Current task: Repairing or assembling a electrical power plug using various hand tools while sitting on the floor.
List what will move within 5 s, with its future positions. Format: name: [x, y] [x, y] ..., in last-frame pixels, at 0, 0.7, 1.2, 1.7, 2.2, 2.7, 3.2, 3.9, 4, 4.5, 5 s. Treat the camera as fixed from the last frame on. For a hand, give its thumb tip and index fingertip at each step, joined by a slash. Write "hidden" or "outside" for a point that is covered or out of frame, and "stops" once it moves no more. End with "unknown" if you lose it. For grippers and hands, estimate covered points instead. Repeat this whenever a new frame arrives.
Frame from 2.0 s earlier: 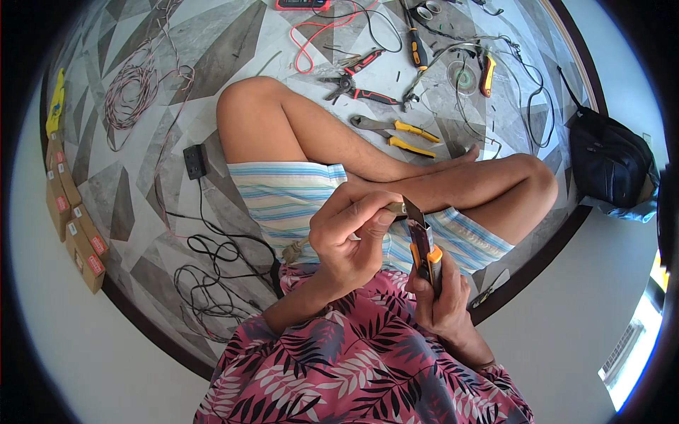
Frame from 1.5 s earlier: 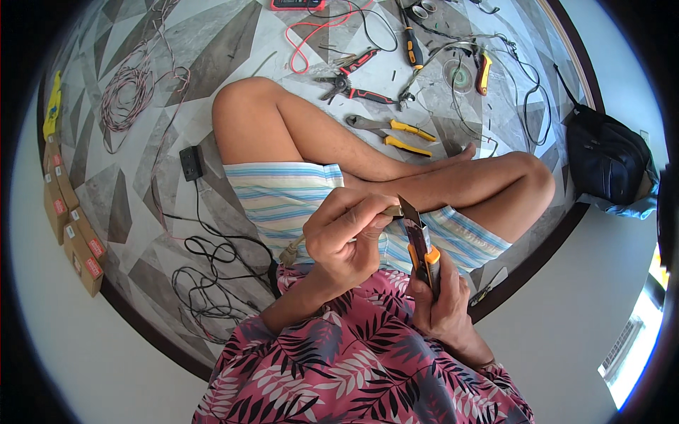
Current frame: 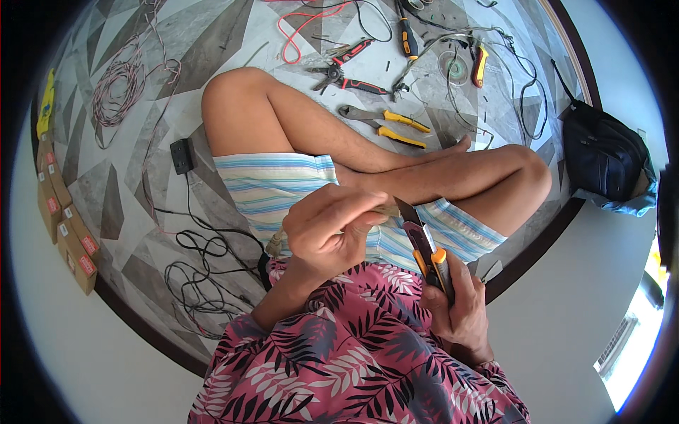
orange and black utility knife: [428, 257] [430, 266] [425, 258] [410, 254] [411, 255] [420, 261] [422, 266] [424, 269] [424, 269] [398, 254] [476, 125]
beige power cord with plug: [383, 212] [387, 225] [385, 214] [382, 204] [379, 212] [384, 220] [385, 221] [386, 230] [386, 229] [364, 198] [313, 188]
left hand: [376, 209]/[383, 196] [369, 217]/[385, 208] [378, 209]/[381, 199] [377, 203]/[374, 191] [372, 206]/[374, 194] [368, 210]/[380, 200] [364, 210]/[381, 201] [365, 216]/[383, 211] [369, 215]/[381, 207] [365, 198]/[365, 192] [316, 190]/[325, 188]
right hand: [422, 293]/[436, 253] [426, 297]/[437, 263] [418, 293]/[431, 253] [403, 285]/[417, 247] [408, 288]/[421, 246] [416, 299]/[429, 254] [418, 302]/[432, 255] [427, 304]/[435, 259] [426, 303]/[433, 258] [397, 284]/[411, 246] [483, 124]/[469, 119]

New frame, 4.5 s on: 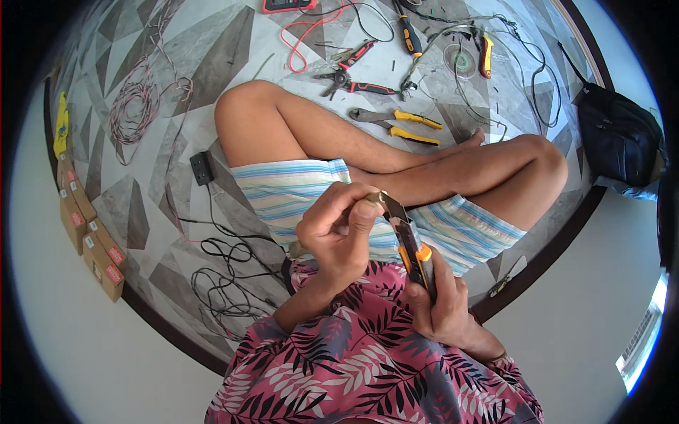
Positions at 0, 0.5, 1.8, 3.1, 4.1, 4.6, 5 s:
orange and black utility knife: [412, 252] [486, 117] [451, 91] stops
beige power cord with plug: [372, 198] [320, 191] [359, 231] [375, 216] [384, 207] [390, 201] [391, 194]
left hand: [372, 199]/[374, 193] [322, 194]/[333, 191] [353, 231]/[358, 219] [366, 208]/[370, 213] [386, 216]/[383, 206] [388, 205]/[382, 206] [389, 201]/[388, 198]
right hand: [412, 283]/[424, 244] [494, 115]/[480, 112] [361, 231]/[358, 217] [384, 216]/[383, 214] [393, 209]/[392, 197] [406, 206]/[400, 198] [399, 200]/[401, 189]

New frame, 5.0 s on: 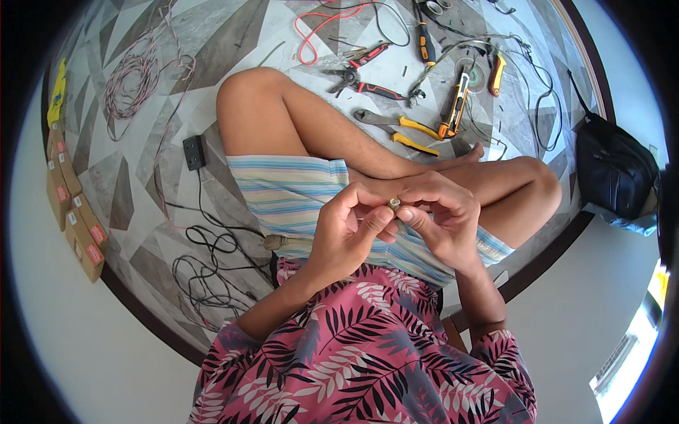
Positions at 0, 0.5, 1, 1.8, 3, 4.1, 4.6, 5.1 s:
orange and black utility knife: [457, 105] [458, 104] [469, 89] [363, 124] [353, 134] [350, 137] [350, 136] [356, 144]
beige power cord with plug: [394, 205] [366, 165] [333, 177] [300, 174] [292, 163] [288, 167] stops
left hand: [391, 211]/[389, 207] [367, 166]/[382, 162] [336, 136]/[351, 134] [327, 91]/[343, 91] [327, 92]/[339, 89] [330, 97]/[333, 95] [331, 103]/[332, 94] [333, 103]/[334, 92]
right hand: [401, 211]/[404, 200] [451, 93]/[464, 96] [454, 85]/[455, 92] [357, 155]/[373, 126] [345, 165]/[363, 130] [344, 168]/[362, 133] [348, 171]/[363, 133] [353, 178]/[369, 140]

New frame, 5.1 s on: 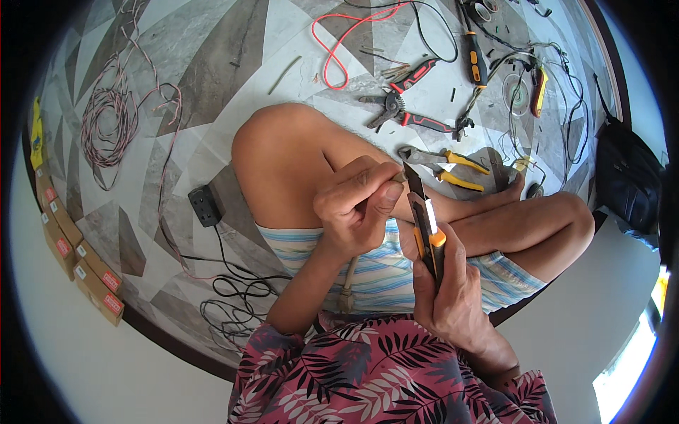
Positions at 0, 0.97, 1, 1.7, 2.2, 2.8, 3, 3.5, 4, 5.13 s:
orange and black utility knife: [428, 234] [439, 243] [439, 243] [492, 135] stops
beige power cord with plug: [350, 271] [352, 274] [352, 274] [360, 284] [392, 292] [428, 276] [424, 261] [408, 281] [414, 284] [427, 282]
left hand: [399, 179]/[399, 162] [406, 197]/[404, 182] [406, 196]/[404, 182] [394, 211]/[402, 192] [412, 250]/[426, 248] [400, 255]/[434, 263] [410, 255]/[425, 252] [414, 292]/[402, 280] [410, 285]/[406, 269] [422, 282]/[426, 273]
right hand: [421, 266]/[438, 222] [436, 278]/[451, 230] [435, 277]/[451, 230] [492, 136]/[499, 126] [462, 243]/[441, 236] [445, 277]/[430, 272] [436, 260]/[428, 264] [420, 288]/[419, 289] [428, 286]/[423, 281] [426, 293]/[421, 291]

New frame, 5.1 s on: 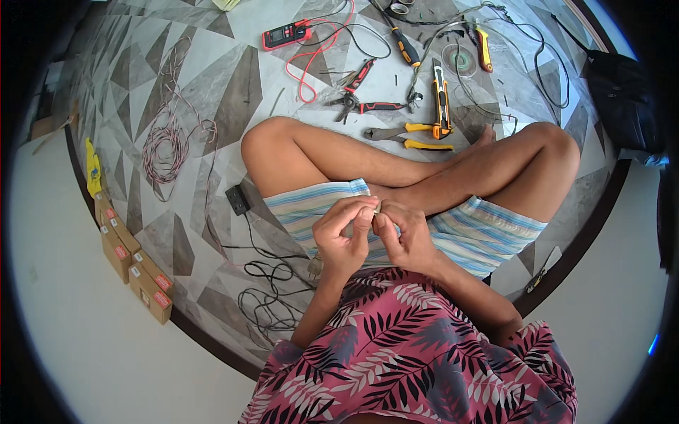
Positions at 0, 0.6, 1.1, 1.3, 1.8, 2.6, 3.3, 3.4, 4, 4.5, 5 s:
beige power cord with plug: [376, 211] [366, 220] [358, 207] [356, 206] [359, 220] [371, 213] [342, 199] [342, 199] [348, 200] [353, 197] [360, 201]
left hand: [368, 209]/[371, 201] [369, 209]/[372, 200] [341, 202]/[354, 201] [336, 199]/[351, 203] [356, 211]/[361, 200] [363, 202]/[370, 200] [322, 198]/[340, 191] [322, 201]/[340, 191] [333, 200]/[348, 193] [342, 201]/[352, 193] [355, 194]/[367, 199]
right hand: [377, 221]/[380, 225] [365, 212]/[366, 219] [356, 214]/[359, 220] [362, 216]/[366, 224] [360, 213]/[354, 222] [389, 216]/[388, 202] [353, 207]/[353, 198] [355, 204]/[354, 195] [359, 205]/[355, 196] [362, 207]/[360, 200] [376, 208]/[352, 194]

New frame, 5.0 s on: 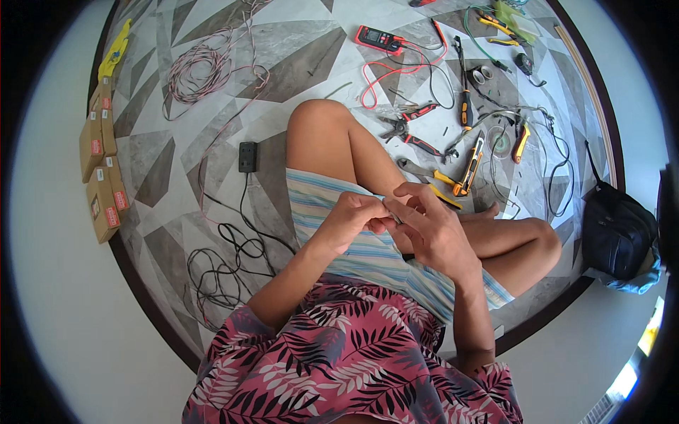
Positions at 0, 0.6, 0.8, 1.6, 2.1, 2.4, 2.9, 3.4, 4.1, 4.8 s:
beige power cord with plug: [389, 215] [380, 207] [387, 211] [377, 207] [382, 203] [383, 204] [379, 198] [379, 201] [389, 216] [387, 215]
left hand: [384, 207]/[390, 216] [371, 185]/[377, 190] [388, 195]/[386, 195] [388, 218]/[379, 226] [391, 213]/[387, 220] [396, 212]/[395, 219] [382, 199]/[388, 215] [377, 200]/[380, 218] [391, 224]/[392, 231] [398, 222]/[389, 224]
right hand: [403, 227]/[394, 206] [402, 226]/[409, 223] [392, 244]/[398, 233] [436, 190]/[436, 181] [437, 197]/[444, 190] [436, 196]/[446, 190] [434, 191]/[443, 185] [430, 191]/[437, 178] [396, 208]/[398, 200] [395, 202]/[397, 202]

